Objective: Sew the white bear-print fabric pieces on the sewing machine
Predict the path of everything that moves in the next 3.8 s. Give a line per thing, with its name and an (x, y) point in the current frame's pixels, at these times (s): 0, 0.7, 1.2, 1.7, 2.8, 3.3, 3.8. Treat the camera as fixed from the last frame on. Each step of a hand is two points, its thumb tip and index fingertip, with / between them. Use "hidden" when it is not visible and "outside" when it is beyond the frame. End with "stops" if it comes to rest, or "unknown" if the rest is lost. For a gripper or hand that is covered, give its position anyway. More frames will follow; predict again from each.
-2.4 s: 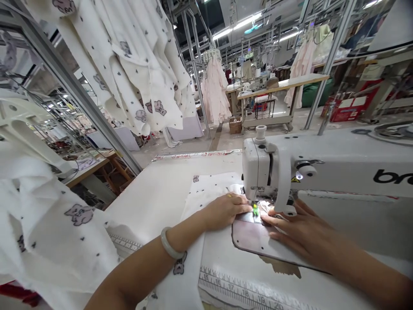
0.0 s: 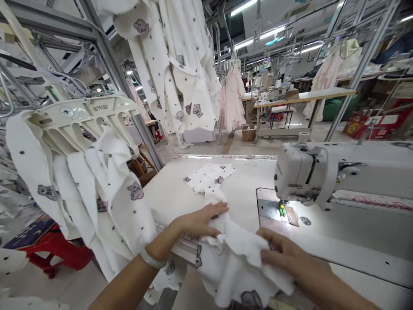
small ruffled white bear-print fabric piece: (226, 245) (248, 248) (253, 245) (254, 249) (248, 240) (249, 238) (248, 233)
left hand: (225, 240)/(230, 208) (286, 225)/(273, 221) (280, 220)/(273, 214) (278, 235)/(288, 227) (272, 222)/(287, 220) (275, 222)/(286, 228) (273, 222)/(287, 225)
right hand: (253, 249)/(254, 246) (284, 235)/(271, 210) (300, 234)/(290, 231) (302, 231)/(292, 233) (302, 228)/(289, 227) (302, 228)/(294, 231) (301, 230)/(294, 232)

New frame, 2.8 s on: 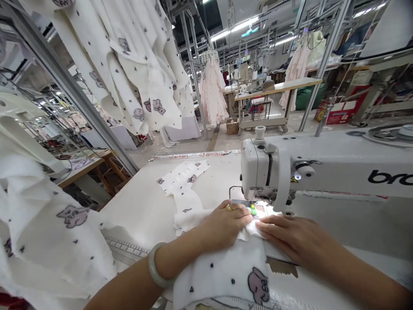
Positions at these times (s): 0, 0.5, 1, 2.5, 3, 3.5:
small ruffled white bear-print fabric piece: (216, 250) (217, 248) (217, 242) (196, 231) (225, 263) (221, 258)
left hand: (241, 226)/(255, 221) (243, 225)/(255, 230) (241, 225)/(256, 226) (163, 216)/(161, 218) (244, 284)/(242, 247) (244, 250)/(249, 226)
right hand: (267, 231)/(257, 229) (267, 231)/(262, 233) (267, 233)/(262, 234) (256, 270)/(239, 246) (254, 261)/(238, 237) (258, 246)/(250, 238)

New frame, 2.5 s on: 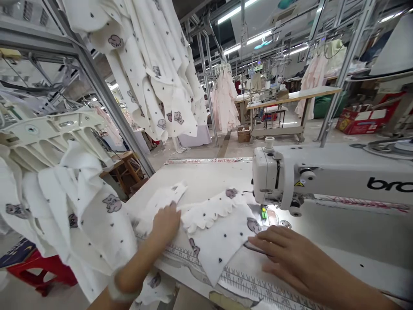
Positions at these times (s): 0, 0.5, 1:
small ruffled white bear-print fabric piece: (210, 228) (236, 258) (233, 253)
left hand: (179, 213)/(176, 215) (254, 276)/(253, 246) (254, 248)/(260, 227)
right hand: (265, 264)/(249, 243) (264, 259)/(248, 237) (268, 245)/(261, 238)

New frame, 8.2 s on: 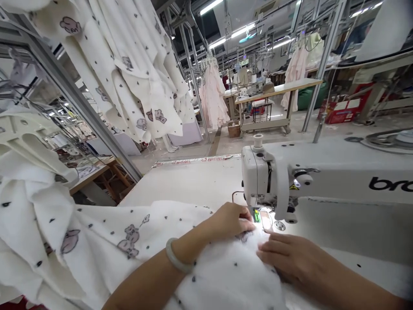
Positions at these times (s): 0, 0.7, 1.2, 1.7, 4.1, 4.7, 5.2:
small ruffled white bear-print fabric piece: hidden hidden hidden hidden outside (264, 291) (269, 300)
large white bear-print garment panel: (165, 241) (164, 241) (164, 241) (167, 239) (160, 255) (162, 237) (166, 241)
left hand: (256, 227)/(251, 228) (257, 231)/(253, 227) (251, 229)/(249, 229) (248, 215)/(247, 219) (255, 285)/(272, 274) (256, 247)/(262, 245) (266, 293)/(266, 243)
right hand: (268, 256)/(258, 262) (270, 253)/(256, 245) (269, 252)/(252, 242) (270, 240)/(262, 237) (299, 301)/outside (272, 242)/(262, 237) (282, 278)/(273, 279)

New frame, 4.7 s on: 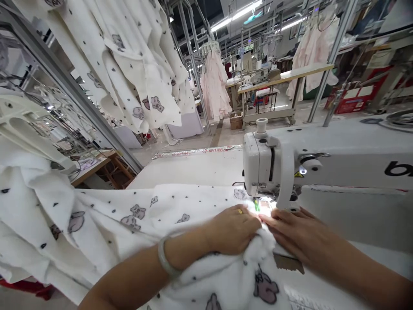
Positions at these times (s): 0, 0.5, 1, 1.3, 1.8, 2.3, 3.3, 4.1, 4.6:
small ruffled white bear-print fabric piece: (261, 276) (267, 285) (264, 276) (261, 274) (259, 275) (260, 276) (266, 279) stops
left hand: (255, 235)/(261, 233) (264, 278)/(266, 232) (239, 201)/(243, 205) (249, 213)/(245, 207) (247, 214)/(248, 217) (248, 214)/(250, 218) (254, 241)/(259, 240) (250, 223)/(255, 227) (258, 234)/(254, 243)
right hand: (272, 231)/(261, 225) (280, 264)/(271, 265) (285, 275)/(280, 282) (271, 239)/(264, 230) (262, 239)/(241, 227) (274, 240)/(265, 238) (282, 244)/(271, 250) (277, 245)/(279, 252) (278, 247)/(279, 255)

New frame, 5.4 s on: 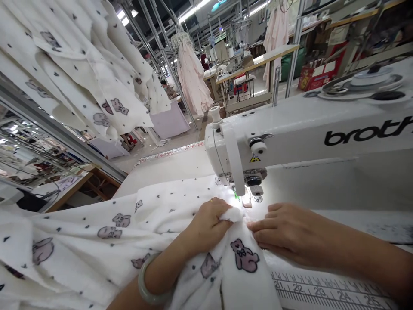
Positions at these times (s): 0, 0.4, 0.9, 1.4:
small ruffled white bear-print fabric piece: (245, 265) (246, 268) (247, 270) (242, 245)
left hand: (230, 218)/(222, 225) (236, 228)/(247, 228) (235, 239)/(246, 226) (227, 214)/(239, 207)
right hand: (257, 237)/(267, 251) (259, 238)/(267, 251) (255, 230)/(247, 226) (250, 219)/(242, 213)

